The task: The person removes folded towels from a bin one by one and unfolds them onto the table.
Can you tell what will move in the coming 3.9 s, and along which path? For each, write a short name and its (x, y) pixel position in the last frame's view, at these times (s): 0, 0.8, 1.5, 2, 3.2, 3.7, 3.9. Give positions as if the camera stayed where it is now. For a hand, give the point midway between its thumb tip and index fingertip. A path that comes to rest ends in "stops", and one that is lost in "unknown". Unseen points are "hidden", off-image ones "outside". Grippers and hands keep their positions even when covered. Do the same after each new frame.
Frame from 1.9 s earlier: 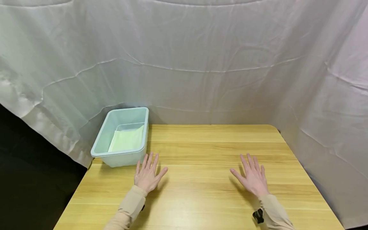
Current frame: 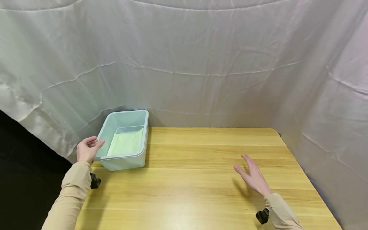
light blue plastic bin: (122, 140) (122, 140) (130, 142) (140, 144) (180, 154) (191, 157) (195, 158)
light green towel: (126, 143) (127, 143) (134, 145) (143, 147) (180, 159) (190, 163) (193, 164)
left hand: (101, 139) (101, 145) (108, 148) (119, 151) (158, 161) (169, 164) (172, 165)

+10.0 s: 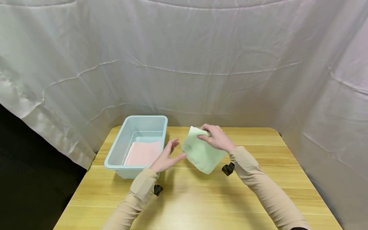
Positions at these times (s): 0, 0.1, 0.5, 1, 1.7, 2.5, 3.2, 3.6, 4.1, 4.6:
light green towel: (203, 151) (204, 152) (205, 153) (204, 159) (202, 167) stops
left hand: (183, 146) (184, 147) (189, 149) (189, 151) (187, 150) (185, 156) (182, 161) stops
right hand: (200, 136) (200, 137) (203, 139) (208, 143) (216, 156) (216, 157) (197, 169) (194, 173) (191, 176) (192, 176)

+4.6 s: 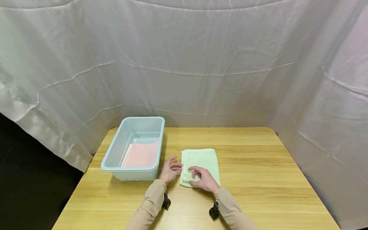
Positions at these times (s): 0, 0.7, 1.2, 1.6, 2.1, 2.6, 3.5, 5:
light green towel: (200, 167) (200, 167) (200, 168) (203, 168) (216, 168) (218, 169) (219, 169) (215, 167)
left hand: (180, 164) (180, 163) (180, 162) (181, 163) (182, 163) (186, 163) (194, 171) (192, 170)
right hand: (189, 177) (195, 175) (205, 169) (223, 162) (248, 169) (250, 166) (226, 165) (220, 164)

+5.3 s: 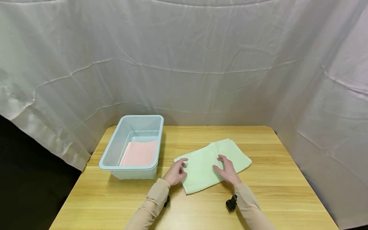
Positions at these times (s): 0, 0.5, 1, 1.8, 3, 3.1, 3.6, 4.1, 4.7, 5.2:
light green towel: (212, 165) (209, 164) (209, 164) (206, 161) stops
left hand: (188, 166) (184, 164) (181, 164) (180, 165) (185, 168) (186, 168) (187, 170) stops
right hand: (217, 160) (215, 157) (213, 161) (214, 160) (216, 157) (216, 156) (203, 162) (192, 165) stops

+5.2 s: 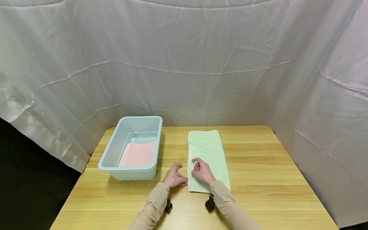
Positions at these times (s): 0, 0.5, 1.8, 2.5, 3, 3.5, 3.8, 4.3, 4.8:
light green towel: (208, 160) (208, 160) (207, 161) (208, 162) (219, 163) (223, 163) stops
right hand: (193, 167) (192, 169) (194, 168) (208, 160) (248, 160) (263, 169) stops

